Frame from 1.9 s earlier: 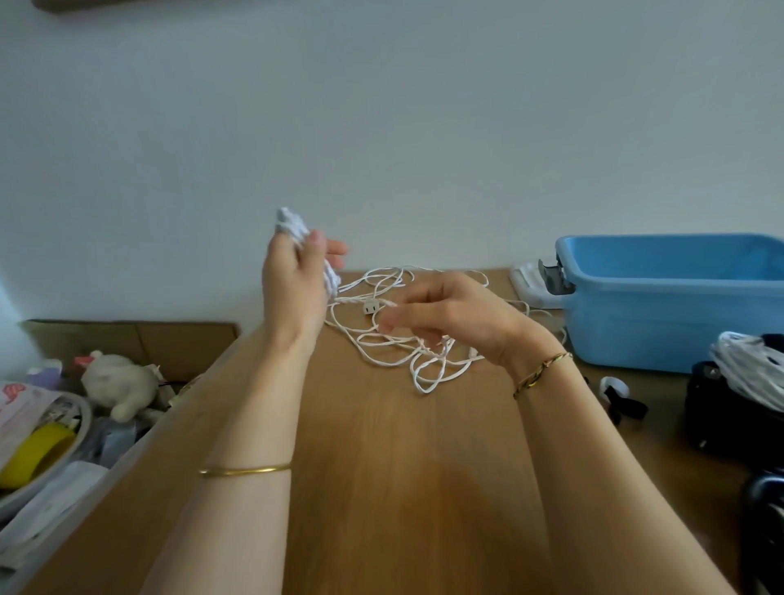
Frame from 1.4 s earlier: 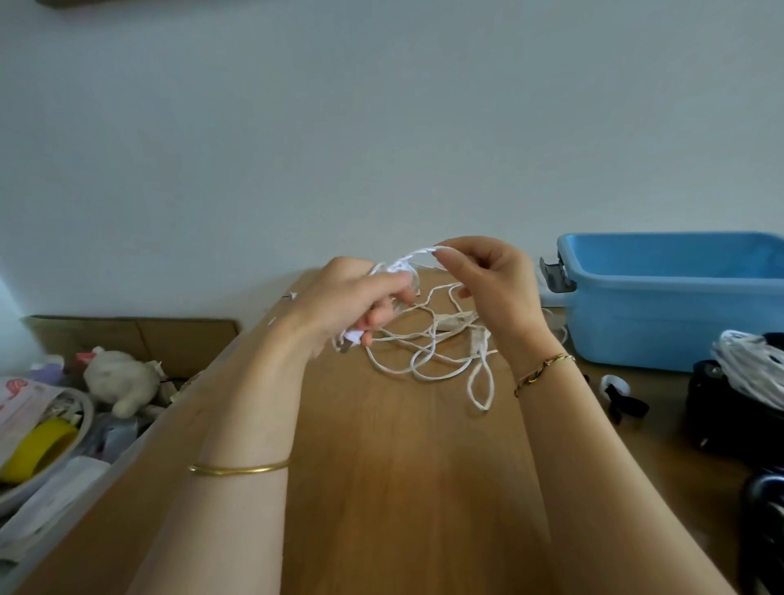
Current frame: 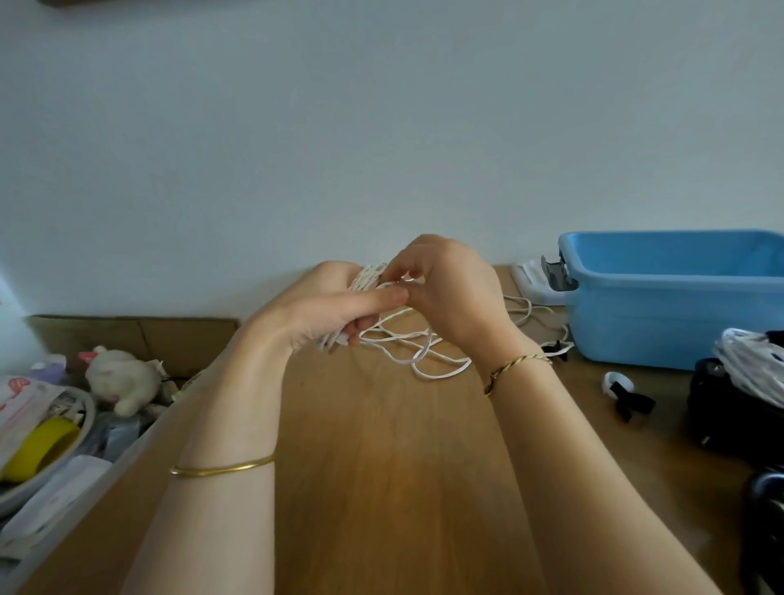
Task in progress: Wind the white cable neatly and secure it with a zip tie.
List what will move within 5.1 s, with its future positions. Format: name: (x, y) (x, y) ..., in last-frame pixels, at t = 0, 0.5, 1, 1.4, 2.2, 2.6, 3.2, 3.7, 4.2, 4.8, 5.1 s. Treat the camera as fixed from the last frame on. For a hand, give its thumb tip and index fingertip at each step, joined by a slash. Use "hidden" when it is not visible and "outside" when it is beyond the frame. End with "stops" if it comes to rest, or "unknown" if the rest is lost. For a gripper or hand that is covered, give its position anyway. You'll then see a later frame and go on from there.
white extension cable (coiled): (361, 288) (347, 287) (329, 265) (355, 268) (379, 257) (376, 275) (251, 257) (336, 308) (343, 316) (307, 281) (272, 264)
left hand: (414, 296)/(381, 306) (368, 266)/(377, 296) (339, 221)/(343, 240) (372, 239)/(378, 259) (380, 233)/(383, 278) (383, 263)/(368, 307) (253, 192)/(265, 234) (364, 264)/(356, 304) (363, 261)/(356, 304) (284, 233)/(296, 248) (244, 214)/(256, 236)
right hand: (390, 282)/(381, 277) (424, 251)/(407, 249) (469, 257)/(458, 270) (478, 250)/(461, 242) (447, 264)/(435, 265) (410, 285)/(400, 255) (433, 307)/(435, 326) (396, 264)/(379, 249) (393, 283)/(388, 286) (459, 341)/(430, 348) (464, 350)/(438, 360)

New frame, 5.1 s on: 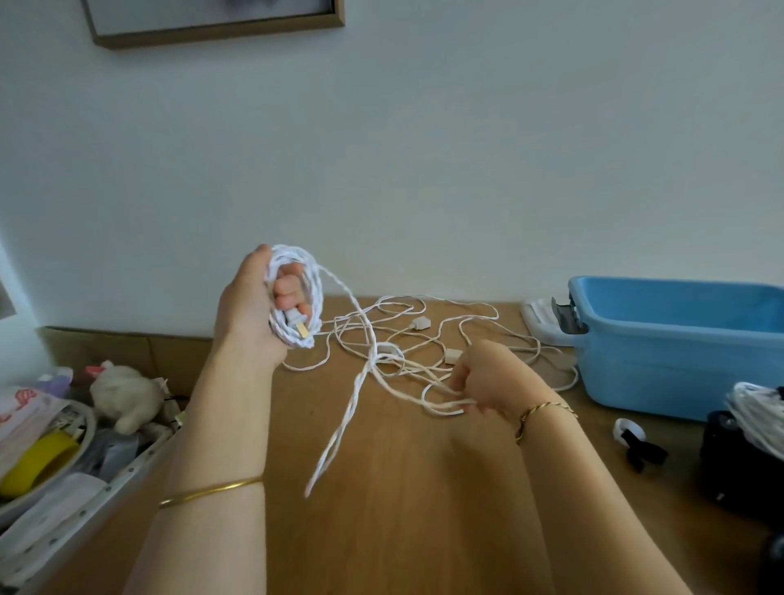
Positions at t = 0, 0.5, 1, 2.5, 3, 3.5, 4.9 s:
white extension cable (coiled): (295, 296) (365, 319) (322, 273) (371, 293) (373, 309) (362, 316) (356, 302)
left hand: (272, 248)/(284, 270) (371, 262)/(380, 299) (294, 232)/(315, 241) (381, 298)/(363, 302) (390, 316)/(358, 334) (372, 263)/(390, 295) (374, 319)/(360, 333)
right hand: (474, 388)/(449, 396) (411, 311)/(389, 311) (374, 354)/(371, 370) (427, 356)/(383, 346) (416, 288)/(419, 315) (467, 303)/(467, 335) (458, 311)/(440, 302)

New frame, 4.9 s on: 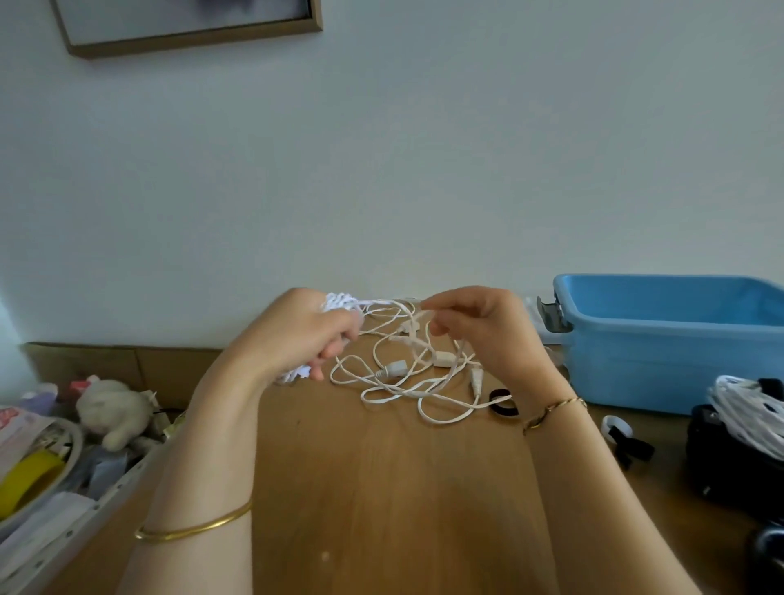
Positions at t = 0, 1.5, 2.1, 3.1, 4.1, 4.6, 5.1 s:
white extension cable (coiled): (337, 309) (330, 305) (289, 287) (351, 328) (315, 295) (365, 296) (371, 347)
left hand: (356, 325)/(341, 340) (321, 263)/(327, 263) (295, 257)/(309, 280) (373, 339)/(373, 356) (303, 254)/(312, 261) (392, 298)/(369, 321) (385, 309)/(390, 331)
right hand: (441, 314)/(423, 306) (414, 329)/(407, 329) (392, 369)/(399, 374) (378, 312)/(393, 335) (397, 366)/(397, 383) (403, 320)/(396, 320) (417, 310)/(409, 319)

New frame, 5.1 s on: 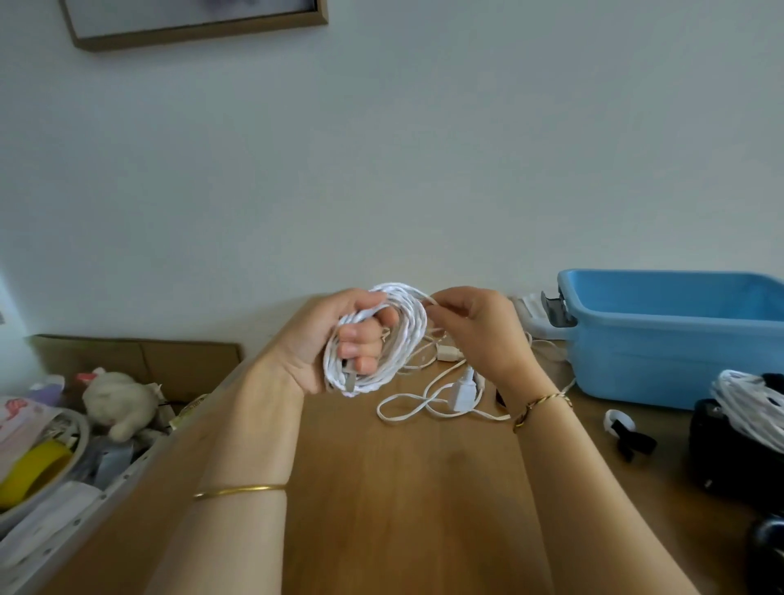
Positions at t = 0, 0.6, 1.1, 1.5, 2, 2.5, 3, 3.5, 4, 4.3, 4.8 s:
white extension cable (coiled): (376, 339) (319, 287) (368, 274) (341, 263) (332, 266) (396, 328) (482, 381) (467, 333) (465, 328) (455, 327) (453, 346)
black velcro cable tie: (500, 399) (500, 399) (500, 399) (500, 399) (500, 399) (500, 399) (500, 399) (500, 399) (500, 399) (505, 394) (513, 388)
loose white extension cable: (431, 394) (431, 394) (431, 394) (431, 394) (431, 394) (431, 394) (431, 394) (482, 405) (474, 394) (459, 387) (459, 387)
left hand: (391, 301)/(396, 323) (322, 253)/(321, 267) (400, 321)/(378, 284) (366, 292)/(350, 268) (358, 285)/(342, 268) (417, 340)/(417, 346) (501, 353)/(497, 366) (467, 284)/(445, 296) (463, 283)/(445, 295) (451, 283)/(435, 294) (449, 302)/(431, 314)
right hand: (422, 303)/(415, 311) (402, 358)/(382, 365) (422, 325)/(406, 314) (411, 318)/(405, 306) (417, 345)/(400, 311) (425, 295)/(421, 281) (508, 316)/(490, 334) (543, 399)/(542, 386) (555, 414)/(541, 376) (529, 407)/(515, 388) (534, 374)/(525, 374)

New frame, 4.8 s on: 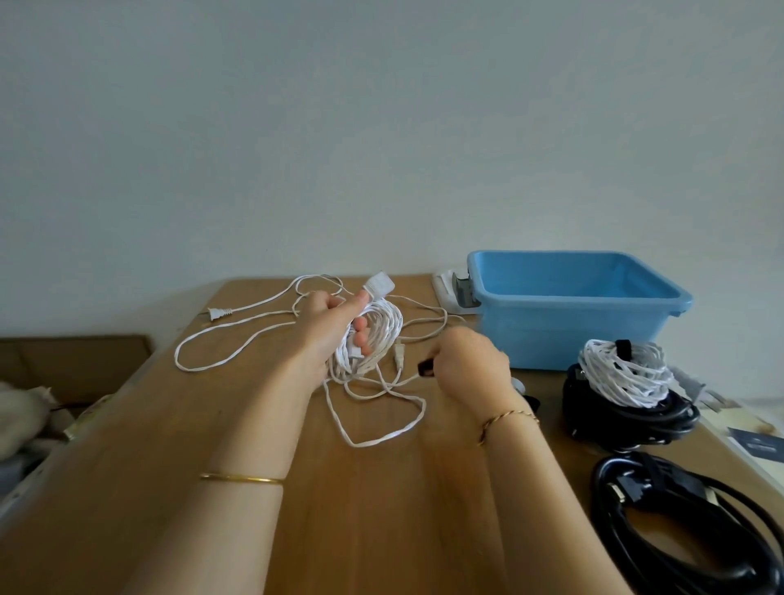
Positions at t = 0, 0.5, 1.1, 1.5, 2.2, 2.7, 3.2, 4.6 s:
white extension cable (coiled): (369, 334) (352, 341) (354, 345) (354, 342) (358, 340) (357, 342) (356, 346) (361, 351)
black velcro cable tie: (426, 367) (367, 320) (366, 325) (365, 332) (367, 314) (365, 314) (361, 314) (371, 323)
left hand: (363, 291)/(346, 304) (347, 294)/(336, 309) (357, 293)/(347, 303) (361, 294)/(361, 298) (370, 295)/(368, 298) (365, 296)/(339, 279) (367, 302)/(364, 297) (365, 326)/(369, 319)
right hand: (442, 355)/(435, 355) (361, 322)/(350, 325) (364, 315)/(355, 316) (372, 332)/(364, 328) (379, 324)/(371, 326) (369, 323)/(375, 324) (367, 324)/(363, 323) (377, 322)/(375, 326)

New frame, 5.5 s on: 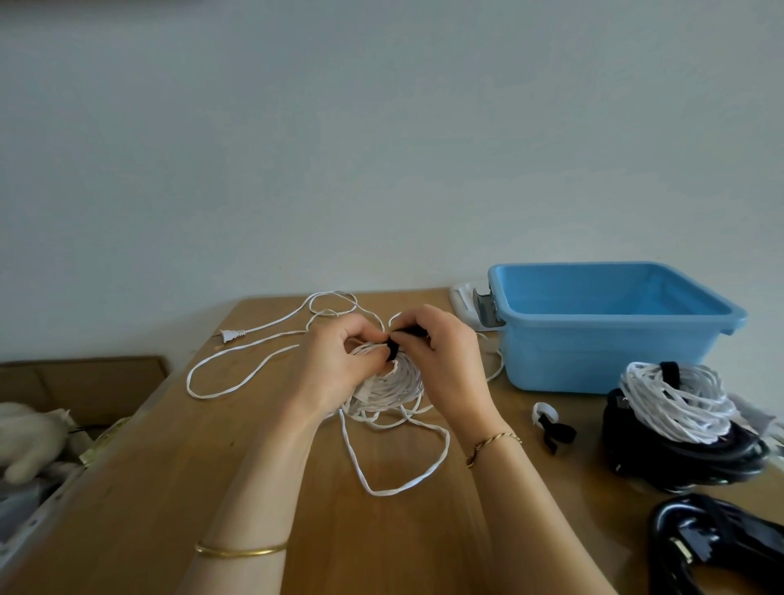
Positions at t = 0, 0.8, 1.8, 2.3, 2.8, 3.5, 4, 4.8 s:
white extension cable (coiled): (387, 380) (395, 387) (399, 377) (401, 382) (399, 400) (506, 481) (551, 486) (551, 486)
black velcro cable tie: (399, 341) (410, 348) (408, 348) (409, 354) (407, 371) (486, 419) (547, 457) (547, 457)
loose white extension cable: (398, 427) (398, 427) (398, 427) (398, 427) (398, 427) (398, 427) (382, 422) (324, 402)
left hand: (386, 351)/(390, 343) (400, 362)/(409, 313) (407, 350)/(405, 276) (406, 353)/(409, 275) (405, 364)/(410, 302) (507, 435)/(509, 418) (342, 396)/(340, 385) (282, 321)/(300, 325)
right hand: (394, 331)/(390, 329) (402, 346)/(398, 344) (401, 328)/(402, 332) (400, 328)/(407, 344) (403, 343)/(408, 363) (472, 324)/(461, 317) (414, 383)/(407, 371) (401, 314)/(373, 336)

